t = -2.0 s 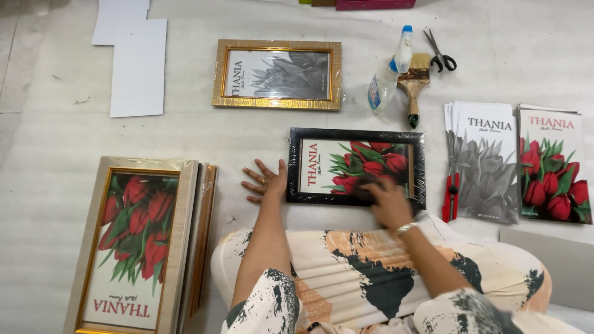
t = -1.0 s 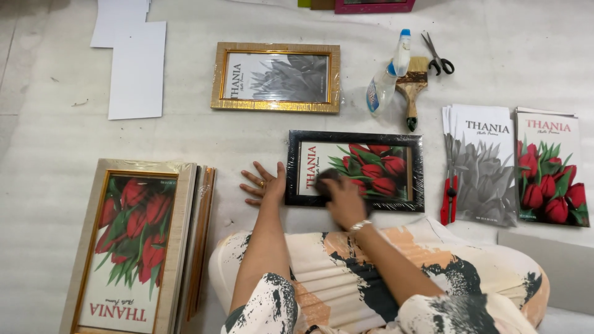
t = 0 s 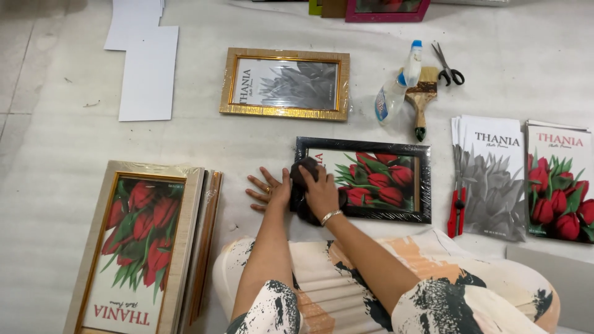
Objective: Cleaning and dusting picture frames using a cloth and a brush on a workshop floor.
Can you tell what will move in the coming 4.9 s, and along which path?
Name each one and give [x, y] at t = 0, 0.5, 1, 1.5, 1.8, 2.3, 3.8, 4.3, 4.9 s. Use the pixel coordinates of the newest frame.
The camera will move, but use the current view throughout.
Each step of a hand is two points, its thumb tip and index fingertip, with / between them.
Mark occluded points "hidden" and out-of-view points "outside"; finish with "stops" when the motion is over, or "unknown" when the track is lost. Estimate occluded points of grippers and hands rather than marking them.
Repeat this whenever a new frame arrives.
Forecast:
dark cleaning cloth: [305, 186] [411, 174] [310, 163] [402, 174] [317, 169] [405, 192] [333, 194] [362, 199] [405, 197]
right hand: [311, 193]/[302, 165] [406, 181]/[416, 156] [312, 179]/[306, 152] [387, 183]/[403, 160] [314, 184]/[311, 159] [397, 201]/[407, 176] [342, 214]/[327, 194] [360, 211]/[361, 192] [400, 207]/[402, 189]

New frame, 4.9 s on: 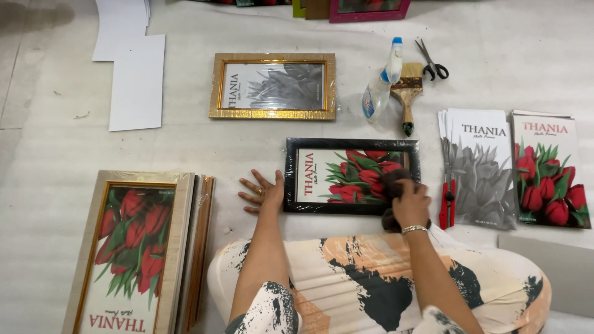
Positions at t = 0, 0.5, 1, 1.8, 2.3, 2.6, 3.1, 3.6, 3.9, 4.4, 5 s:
dark cleaning cloth: [397, 191] [298, 184] [394, 172] [401, 164] [300, 161] [368, 166] [312, 179] [399, 187] [330, 186] [396, 196] [297, 198]
right hand: [392, 202]/[393, 184] [298, 200]/[292, 176] [383, 184]/[391, 162] [394, 178]/[402, 153] [300, 178]/[295, 154] [369, 182]/[360, 159] [314, 195]/[309, 169] [395, 200]/[399, 176] [329, 203]/[326, 177] [402, 210]/[388, 193] [309, 213]/[293, 197]

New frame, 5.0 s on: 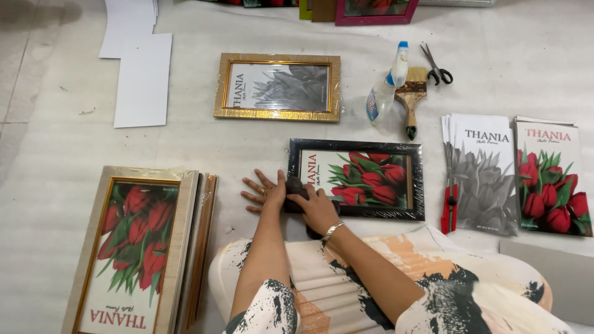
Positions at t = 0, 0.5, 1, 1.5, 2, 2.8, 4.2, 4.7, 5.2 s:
dark cleaning cloth: [298, 198] [408, 200] [314, 188] [376, 175] [356, 166] [299, 170] [377, 187] [341, 192] [347, 196]
right hand: [309, 213]/[293, 197] [409, 209]/[410, 192] [324, 203]/[312, 180] [362, 185]/[371, 163] [356, 180]/[352, 155] [310, 184]/[295, 165] [371, 199]/[375, 174] [351, 207]/[335, 186] [353, 213]/[344, 195]

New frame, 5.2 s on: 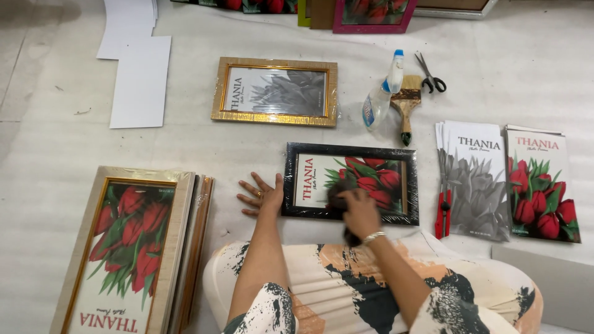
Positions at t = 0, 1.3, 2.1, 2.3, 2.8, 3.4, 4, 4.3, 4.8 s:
dark cleaning cloth: [344, 199] [303, 195] [348, 185] [299, 187] [397, 183] [300, 167] [400, 168] [399, 185] [395, 181]
right hand: [350, 215]/[342, 197] [312, 211]/[300, 190] [342, 197]/[346, 173] [302, 201]/[295, 176] [389, 191]/[396, 168] [297, 182]/[292, 156] [396, 179]/[399, 154] [398, 200]/[397, 175] [397, 189]/[391, 169]

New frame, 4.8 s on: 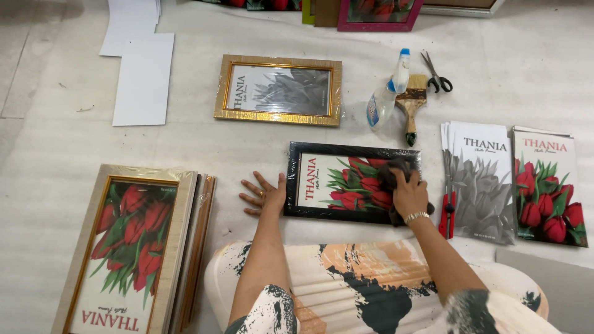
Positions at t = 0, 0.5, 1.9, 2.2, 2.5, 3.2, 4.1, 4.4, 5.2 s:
dark cleaning cloth: [397, 182] [375, 205] [328, 184] [316, 195] [319, 164] [314, 164] [338, 156] [332, 202] [359, 204]
right hand: [399, 190]/[394, 169] [380, 218]/[367, 198] [335, 197]/[322, 177] [327, 205]/[309, 192] [326, 177]/[315, 159] [319, 172]/[307, 157] [341, 170]/[334, 145] [339, 216]/[324, 195] [366, 217]/[352, 195]

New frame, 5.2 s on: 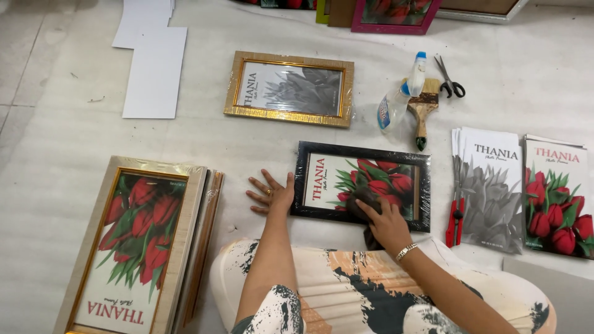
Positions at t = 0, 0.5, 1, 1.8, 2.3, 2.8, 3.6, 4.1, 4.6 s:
dark cleaning cloth: [366, 208] [383, 174] [399, 176] [409, 172] [408, 211] [409, 167] [369, 180] [369, 167] [323, 199]
right hand: [372, 222]/[359, 199] [383, 190]/[379, 164] [397, 190]/[394, 164] [409, 183]/[408, 159] [409, 221]/[408, 196] [406, 182]/[410, 155] [372, 194]/[364, 171] [369, 180]/[362, 159] [333, 208]/[313, 193]

